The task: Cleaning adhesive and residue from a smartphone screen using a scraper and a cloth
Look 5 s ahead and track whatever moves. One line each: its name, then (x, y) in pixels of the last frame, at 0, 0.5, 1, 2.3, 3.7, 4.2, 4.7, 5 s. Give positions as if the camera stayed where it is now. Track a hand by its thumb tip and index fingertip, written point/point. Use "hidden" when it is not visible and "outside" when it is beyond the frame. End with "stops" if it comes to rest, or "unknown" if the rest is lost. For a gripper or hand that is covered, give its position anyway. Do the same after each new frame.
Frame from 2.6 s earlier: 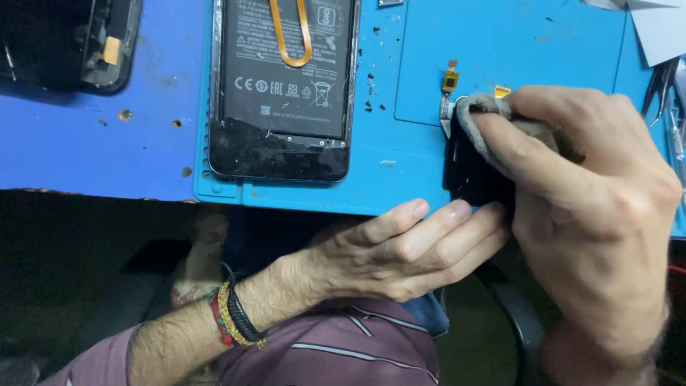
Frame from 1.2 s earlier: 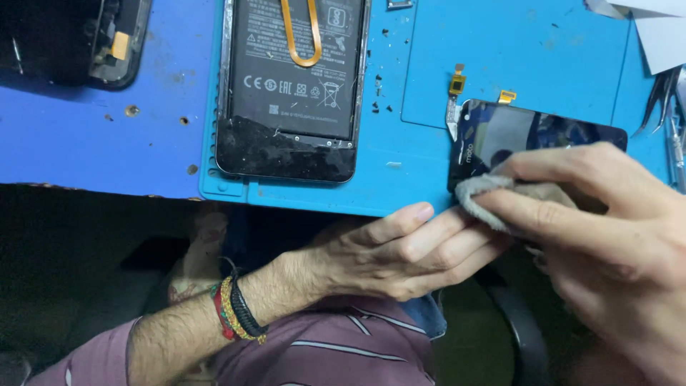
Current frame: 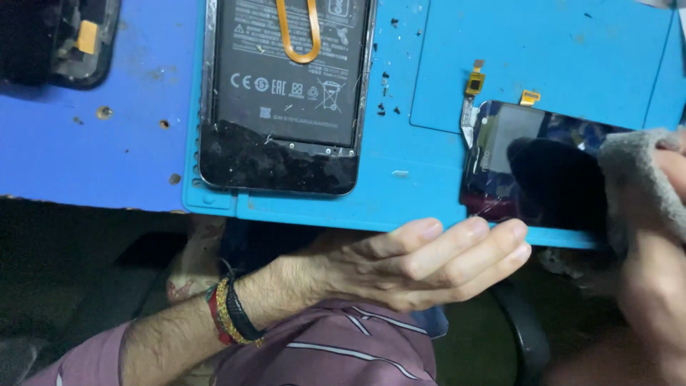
grey cleaning cloth: (641, 182) (597, 197) (559, 210) (542, 216) (542, 151) (538, 218) (535, 184) (530, 214)
left hand: (495, 276)/(531, 248) (493, 270)/(524, 249) (499, 260)/(526, 239) (483, 281)/(525, 253) (488, 285)/(530, 251) (479, 288)/(523, 258) (496, 290)/(525, 254) (480, 289)/(522, 258)

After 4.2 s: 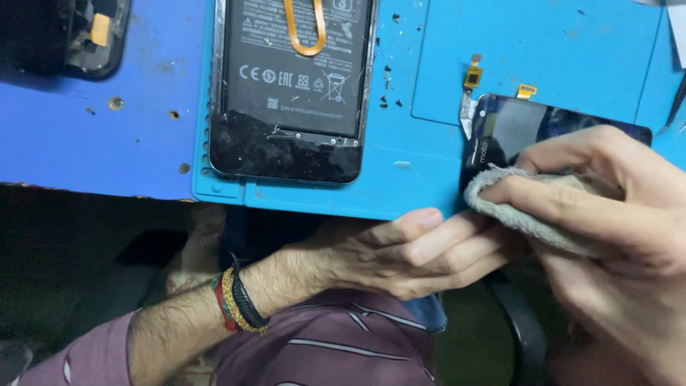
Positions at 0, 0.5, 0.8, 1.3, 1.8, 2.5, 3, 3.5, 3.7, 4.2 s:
grey cleaning cloth: (531, 206) (527, 173) (523, 202) (545, 147) (541, 212) (549, 211) (548, 155) (540, 135) (540, 158) (546, 123)
left hand: (475, 276)/(516, 245) (491, 277)/(518, 241) (476, 277)/(515, 246) (490, 273)/(531, 244) (478, 272)/(521, 245) (482, 270)/(522, 242) (487, 271)/(530, 241) (486, 275)/(529, 243) (490, 278)/(530, 245) (484, 276)/(527, 243)
right hand: (529, 201)/(485, 183) (514, 160)/(490, 145) (535, 193)/(474, 181) (520, 122)/(506, 116) (546, 205)/(491, 190) (540, 202)/(499, 187) (521, 134)/(512, 119) (523, 101)/(498, 93) (520, 129)/(495, 122) (525, 82)/(518, 83)

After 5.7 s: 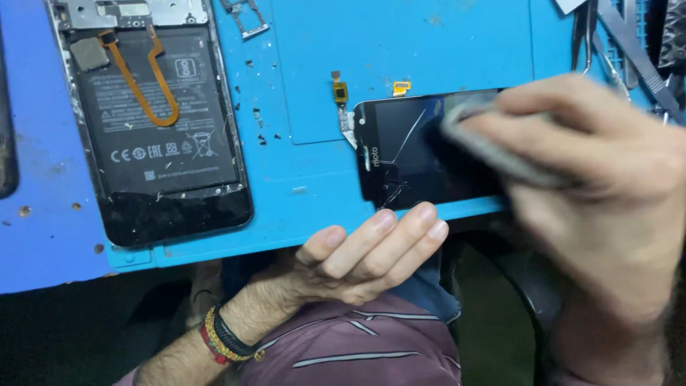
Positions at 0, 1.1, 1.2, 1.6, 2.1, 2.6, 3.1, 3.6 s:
grey cleaning cloth: (502, 142) (548, 150) (528, 163) (556, 171) (583, 196) (556, 199) (580, 198) (594, 222)
left hand: (428, 231)/(443, 230) (431, 235)/(443, 227) (432, 236)/(444, 229) (428, 244)/(434, 237) (417, 244)/(420, 232) (414, 242)/(416, 237) (417, 234)/(424, 238) (418, 226)/(413, 226)
right hand: (504, 128)/(465, 113) (547, 126)/(511, 115) (538, 147)/(502, 130) (549, 157)/(526, 134) (580, 197)/(553, 158) (557, 188)/(525, 160) (573, 177)/(559, 155) (570, 222)/(550, 189)

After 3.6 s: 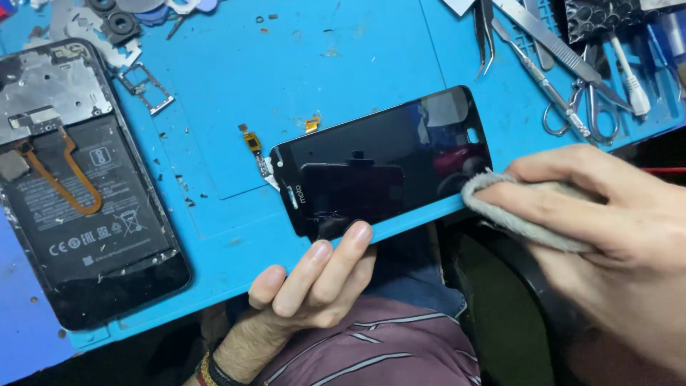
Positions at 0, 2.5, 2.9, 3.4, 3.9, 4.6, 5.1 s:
grey cleaning cloth: (523, 212) (618, 97) (588, 92) (554, 110) (527, 132) (577, 119) (506, 208)
moto phone screen panel: (382, 164) (410, 175) (395, 168) (375, 180) (385, 171) (388, 182) (358, 200)
left hand: (366, 245)/(367, 242) (377, 212)/(385, 230) (403, 243)/(376, 218) (406, 283)/(384, 212) (393, 211)/(330, 108) (412, 233)/(326, 146) (356, 256)/(350, 233)
right hand: (504, 215)/(476, 187) (646, 41)/(627, 22) (570, 70)/(560, 31) (532, 96)/(530, 75) (473, 128)/(476, 105) (529, 113)/(534, 88) (499, 210)/(471, 205)

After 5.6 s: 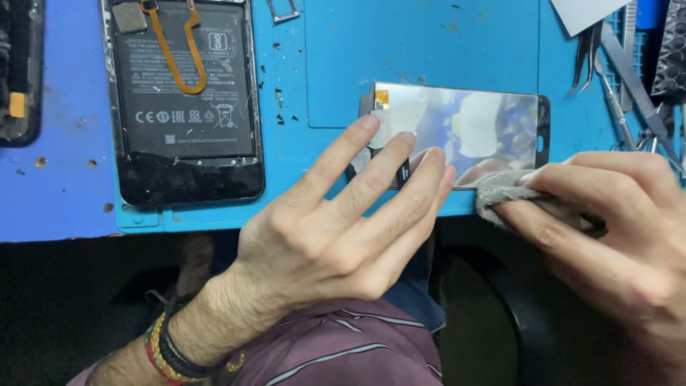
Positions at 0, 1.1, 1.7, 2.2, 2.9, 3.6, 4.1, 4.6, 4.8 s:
grey cleaning cloth: (525, 202) (515, 199) (578, 243) hidden hidden hidden hidden hidden hidden
moto phone screen panel: (456, 137) (436, 133) (435, 130) (461, 120) (454, 132) (446, 127) stops
metal scraper blade tool: (615, 107) (615, 107) (615, 107) (615, 107) outside (551, 171) (526, 184) (506, 182) (504, 181)
left hand: (442, 195)/(451, 172) (420, 192)/(424, 162) (425, 180)/(429, 161) (444, 177)/(451, 160) (435, 185)/(443, 171) (443, 183)/(441, 169) (394, 213)/(395, 199) (410, 203)/(410, 190) (413, 203)/(411, 188)
right hand: (512, 218)/(497, 192) (551, 221)/(513, 196) (615, 302)/(571, 234) (386, 304)/(371, 279) outside (593, 164)/(545, 162) (566, 198)/(539, 184) (555, 187)/(525, 186) (552, 186)/(525, 187)

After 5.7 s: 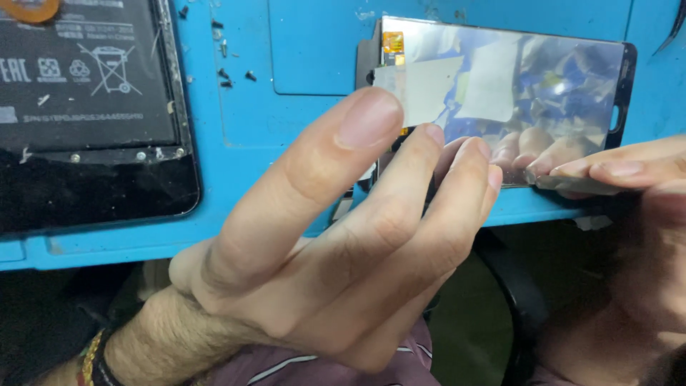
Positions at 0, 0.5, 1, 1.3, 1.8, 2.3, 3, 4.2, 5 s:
metal scraper blade tool: (590, 186) (584, 191) (592, 170) (589, 174) (600, 167) (602, 172) (597, 168) (596, 166) (592, 170)
left hand: (443, 220)/(436, 190) (446, 225)/(440, 189) (458, 228)/(448, 190) (460, 235)/(449, 192) (463, 243)/(452, 198) (467, 244)/(454, 196) unknown
right hand: (667, 201)/(602, 188) (658, 204)/(596, 195) (674, 180)/(610, 171) outside/(613, 170) outside/(610, 170) (684, 178)/(612, 168) (677, 163)/(603, 166) (684, 157)/(611, 161) (684, 159)/(608, 166)

